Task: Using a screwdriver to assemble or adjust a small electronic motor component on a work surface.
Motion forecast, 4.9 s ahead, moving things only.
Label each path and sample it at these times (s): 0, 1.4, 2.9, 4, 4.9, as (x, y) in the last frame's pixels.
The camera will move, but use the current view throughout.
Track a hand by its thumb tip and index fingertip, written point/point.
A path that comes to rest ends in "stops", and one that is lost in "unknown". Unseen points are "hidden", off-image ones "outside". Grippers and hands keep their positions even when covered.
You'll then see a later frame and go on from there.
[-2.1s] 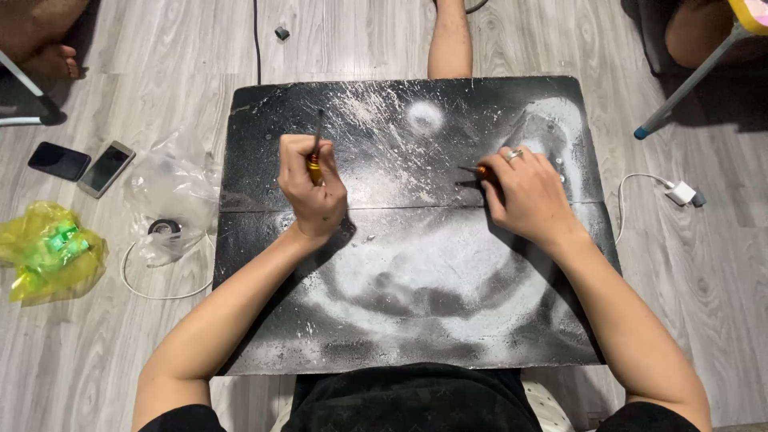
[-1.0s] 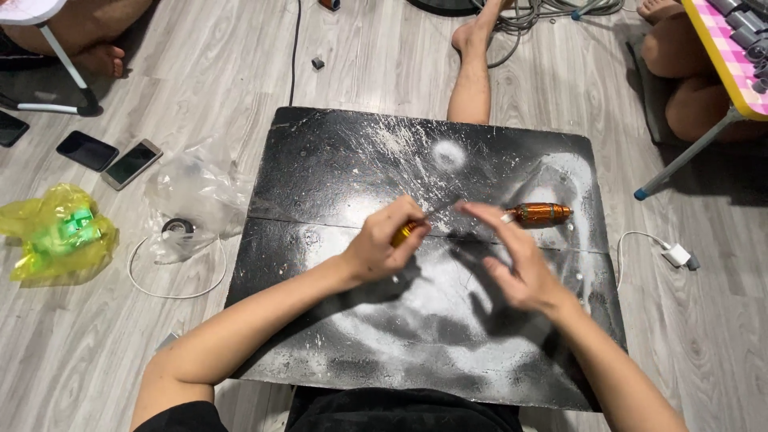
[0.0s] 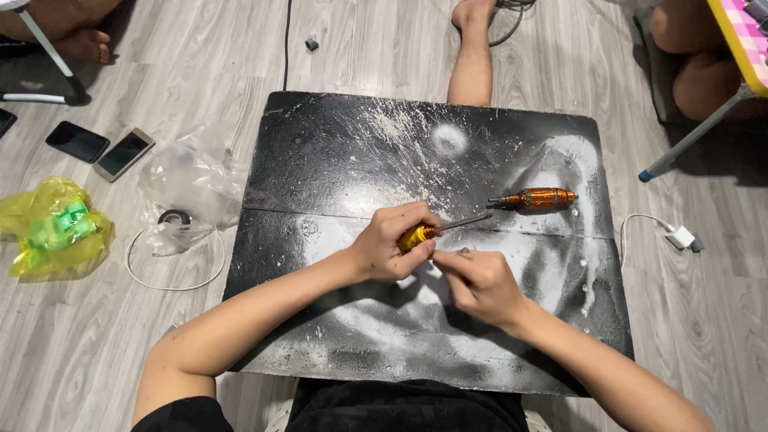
yellow-handled screwdriver: (433, 232) (439, 255) (431, 233) (434, 256) (422, 219)
left hand: (436, 236)/(438, 232) (433, 260)/(445, 239) (432, 237)/(429, 227) (427, 263)/(435, 253) (423, 226)/(427, 220)
right hand: (447, 263)/(430, 260) (461, 241)/(464, 248) (454, 258)/(440, 252) (455, 249)/(456, 252) (461, 244)/(436, 233)

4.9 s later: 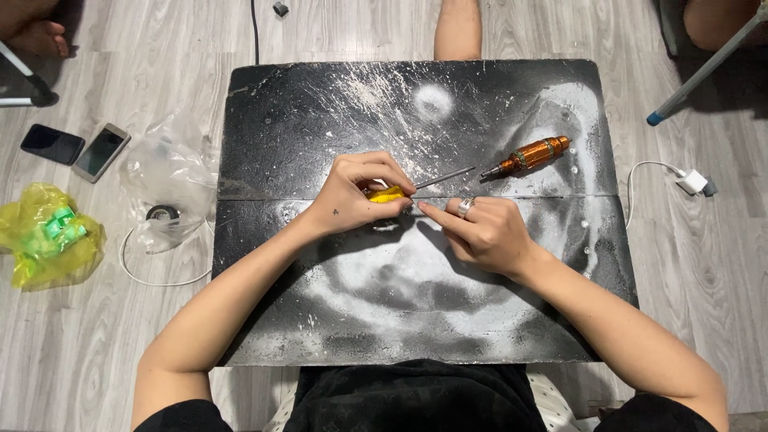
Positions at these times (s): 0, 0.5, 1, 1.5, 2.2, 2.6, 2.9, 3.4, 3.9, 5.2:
yellow-handled screwdriver: (406, 191) (411, 196) (415, 233) (418, 239) (410, 198) (407, 194) (410, 188) (414, 182) (411, 187) (414, 193)
left hand: (408, 198)/(411, 191) (413, 205)/(414, 188) (416, 241)/(419, 223) (415, 246)/(425, 220) (417, 209)/(414, 207) (405, 204)/(409, 200) (406, 197)/(415, 193) (413, 189)/(421, 173) (408, 191)/(416, 179) (408, 206)/(416, 183)
right hand: (448, 213)/(422, 204) (443, 213)/(417, 208) (440, 208)/(432, 206) (436, 214)/(448, 220) (444, 219)/(449, 222) (439, 222)/(433, 220) (441, 223)/(433, 214) (438, 214)/(428, 210) (438, 224)/(426, 217) (445, 221)/(418, 205)

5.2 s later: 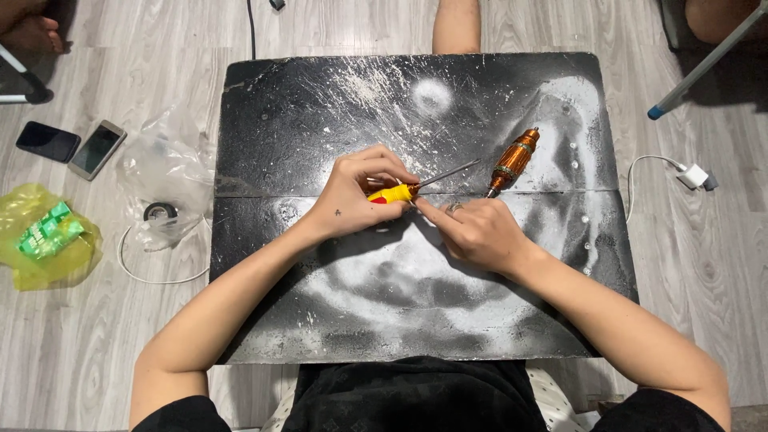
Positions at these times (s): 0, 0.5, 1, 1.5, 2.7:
yellow-handled screwdriver: (413, 188) (423, 193) (422, 206) (425, 224) (418, 215)
left hand: (407, 201)/(415, 178) (416, 198)/(427, 184) (423, 212)/(425, 198) (429, 226)/(433, 217) (417, 219)/(426, 210)
right hand: (444, 216)/(417, 200) (445, 211)/(423, 204) (442, 216)/(430, 217) (441, 201)/(436, 202) (443, 231)/(432, 225)

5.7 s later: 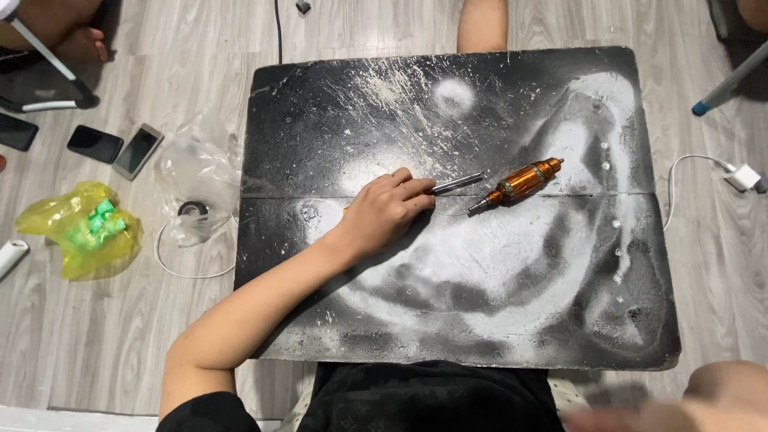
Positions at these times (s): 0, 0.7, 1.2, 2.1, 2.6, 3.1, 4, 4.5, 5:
yellow-handled screwdriver: (425, 193) (410, 163) (384, 140) (406, 156) (440, 186) (448, 197) (454, 202) (451, 207) (453, 219)
copper-orange motor armature: (520, 185) (522, 176) (548, 182) (570, 181) (584, 181) stops
left hand: (428, 205)/(430, 202) (414, 165)/(413, 171) (387, 144)/(382, 153) (411, 165)/(415, 169) (439, 194)/(442, 197) (439, 199)/(447, 205) (444, 206)/(451, 192) (438, 209)/(446, 194) (442, 222)/(450, 209)

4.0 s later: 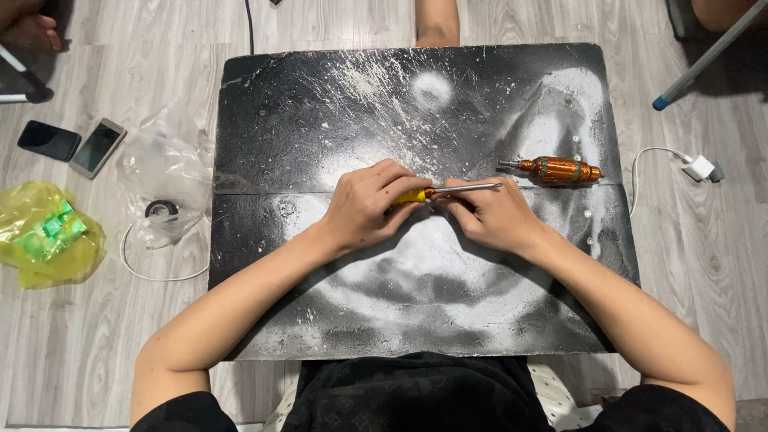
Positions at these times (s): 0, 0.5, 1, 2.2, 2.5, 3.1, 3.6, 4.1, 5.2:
yellow-handled screwdriver: (428, 193) (426, 199) (428, 210) (416, 178) (428, 202) (431, 218) (426, 196) (423, 186) (433, 219)
left hand: (419, 198)/(425, 184) (414, 201)/(420, 185) (417, 214)/(425, 200) (410, 181)/(420, 169) (424, 211)/(435, 193) (425, 220)/(434, 204) (425, 201)/(428, 180) (417, 191)/(424, 179) (432, 218)/(440, 209)
right hand: (448, 202)/(447, 208) (443, 204)/(443, 207) (444, 196)/(439, 201) (442, 206)/(424, 202) (443, 204)/(430, 199) (444, 201)/(442, 203) (447, 206)/(439, 203) stops

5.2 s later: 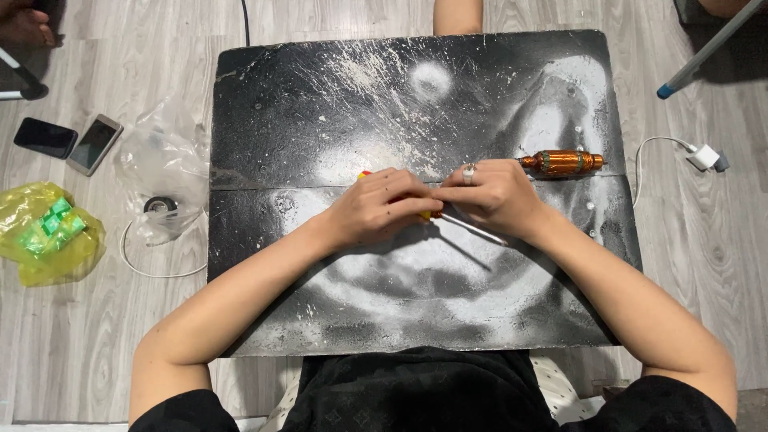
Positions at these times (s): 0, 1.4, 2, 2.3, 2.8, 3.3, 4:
yellow-handled screwdriver: (433, 214) (428, 189) (423, 179) (423, 182) (436, 219) (435, 210) (430, 199)
left hand: (433, 213)/(440, 203) (426, 194)/(428, 183) (415, 181)/(420, 170) (419, 186)/(422, 172) (434, 219)/(441, 209) (433, 212)/(435, 195) (428, 202)/(427, 188)
right hand: (447, 190)/(436, 195) (443, 196)/(448, 198) (449, 196)/(438, 190) (445, 196)/(438, 195) (444, 195)/(447, 192) (449, 195)/(464, 197) (442, 210)/(451, 211)

